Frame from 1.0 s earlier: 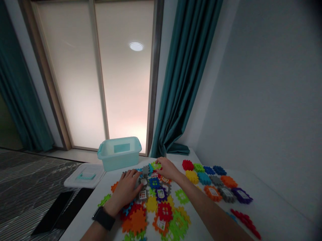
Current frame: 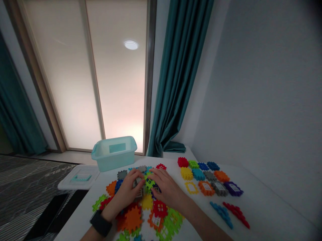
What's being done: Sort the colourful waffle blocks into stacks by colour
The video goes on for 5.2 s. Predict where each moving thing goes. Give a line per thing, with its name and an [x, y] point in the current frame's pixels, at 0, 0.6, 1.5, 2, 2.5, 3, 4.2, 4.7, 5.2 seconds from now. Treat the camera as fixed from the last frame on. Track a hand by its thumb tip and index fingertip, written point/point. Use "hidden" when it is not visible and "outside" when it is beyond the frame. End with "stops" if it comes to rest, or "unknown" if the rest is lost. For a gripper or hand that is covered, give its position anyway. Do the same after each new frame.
lime green window waffle block: [149, 180] [149, 177] [149, 180] [147, 179] [149, 182] [148, 179] [149, 182] [149, 183] [165, 186]
left hand: [144, 179]/[143, 183] [145, 176]/[141, 183] [146, 184]/[145, 182] [144, 187]/[143, 174] [145, 190]/[145, 176] [144, 187]/[143, 174] [145, 181]/[143, 185] [147, 191]/[145, 180] [164, 195]/[160, 182]
right hand: [156, 188]/[147, 181] [155, 175]/[154, 176] [155, 183]/[151, 186] [152, 192]/[149, 171] [153, 192]/[149, 176] [154, 188]/[148, 176] [154, 184]/[151, 186] [156, 188]/[153, 187] [171, 195]/[167, 188]

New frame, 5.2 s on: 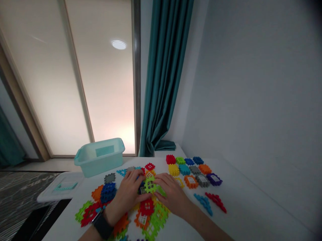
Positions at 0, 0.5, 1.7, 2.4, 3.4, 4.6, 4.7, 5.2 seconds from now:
lime green window waffle block: [150, 185] [171, 177] [181, 160] stops
left hand: [151, 194]/[147, 182] [171, 185]/[166, 174] [169, 168]/[172, 164] [168, 168]/[171, 164] [151, 173]/[152, 174] [115, 175]/[117, 175] [115, 176]/[117, 176] [113, 178]/[115, 177]
right hand: [157, 192]/[153, 187] [178, 184]/[172, 179] [187, 164]/[183, 162] [187, 164]/[183, 161] [168, 172]/[164, 171] [129, 176]/[127, 171] [125, 177]/[126, 169] [124, 175]/[127, 170]

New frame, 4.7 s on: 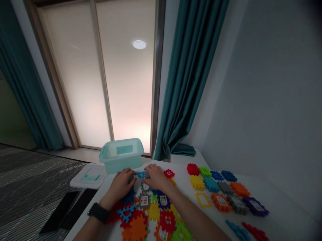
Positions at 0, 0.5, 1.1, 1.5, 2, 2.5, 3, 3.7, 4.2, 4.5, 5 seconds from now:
light blue triangular waffle block: [141, 175] [141, 174] [140, 174] [142, 179] [156, 189] [170, 200] [177, 200] [173, 199] [172, 207] [171, 205] [170, 201]
left hand: [134, 178]/[136, 177] [132, 179]/[134, 178] [131, 180]/[133, 177] [136, 183]/[138, 178] [148, 193]/[149, 190] [162, 203]/[160, 204] [168, 202]/[167, 204] [162, 204]/[162, 204] [164, 200]/[162, 209] [163, 202]/[163, 207] [161, 200]/[161, 201]
right hand: [143, 180]/[144, 171] [142, 177]/[144, 172] [141, 176]/[142, 171] [144, 183]/[144, 176] [158, 195]/[156, 186] [174, 206]/[168, 193] [180, 205]/[178, 200] [182, 206]/[178, 203] [182, 201]/[183, 212] [180, 209]/[179, 211] [179, 210]/[177, 210]

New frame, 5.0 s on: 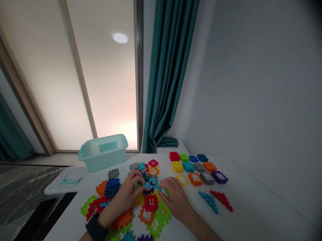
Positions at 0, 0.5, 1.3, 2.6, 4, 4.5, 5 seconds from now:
light blue triangular waffle block: [152, 185] [153, 192] [152, 192] [169, 202] [208, 198] stops
left hand: [144, 186]/[144, 187] [144, 193]/[146, 193] [144, 191]/[147, 185] [164, 202]/[163, 200] [199, 190]/[198, 190] [199, 192]/[199, 191] [199, 193]/[199, 192]
right hand: [161, 191]/[158, 191] [160, 205]/[153, 182] [154, 210]/[154, 189] [180, 220]/[170, 197] [211, 203]/[209, 197] stops

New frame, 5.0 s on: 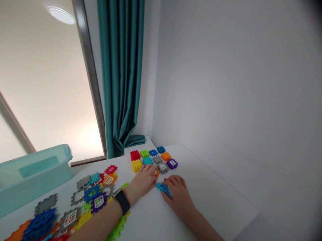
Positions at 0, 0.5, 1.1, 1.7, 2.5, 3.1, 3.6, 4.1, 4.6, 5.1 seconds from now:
grey waffle block with white window: [78, 196] [78, 196] [78, 196] [78, 196] [78, 196] [75, 197] [64, 193] [64, 199] [83, 203] [90, 209]
left hand: [156, 185]/[156, 184] [149, 186]/[152, 180] [99, 192]/[100, 188] [67, 202]/[74, 194] [44, 209]/[52, 202] [47, 209]/[54, 202] [48, 206]/[59, 191] [61, 209]/[67, 205] [77, 214]/[80, 196] [88, 220]/[89, 203]
right hand: [165, 191]/[163, 186] [160, 188]/[156, 182] [126, 187]/[122, 184] [112, 195]/[104, 192] [79, 202]/[73, 191] [79, 207]/[73, 197] [69, 200]/[65, 191] [73, 205]/[70, 196] [90, 199]/[95, 205] [98, 203]/[97, 196]

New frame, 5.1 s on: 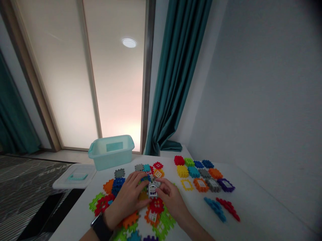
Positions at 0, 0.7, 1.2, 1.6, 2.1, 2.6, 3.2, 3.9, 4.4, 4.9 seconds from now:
grey waffle block with white window: [152, 190] [152, 190] [153, 190] [153, 193] [154, 192] [153, 190] [152, 189] [157, 191] [171, 188] [196, 191]
left hand: [149, 199]/[150, 185] [148, 199]/[149, 186] [150, 202]/[149, 187] [144, 191]/[148, 186] [148, 185]/[145, 194] [149, 198]/[147, 194] [150, 200]/[148, 185] [155, 203]/[152, 187] [165, 197]/[166, 184] [191, 201]/[190, 186]
right hand: [156, 188]/[154, 183] [161, 197]/[154, 190] [162, 197]/[155, 191] [161, 200]/[156, 196] [158, 191]/[158, 199] [162, 196]/[156, 198] [161, 197]/[156, 190] [167, 197]/[161, 192] [178, 201]/[174, 191] [202, 199]/[196, 190]

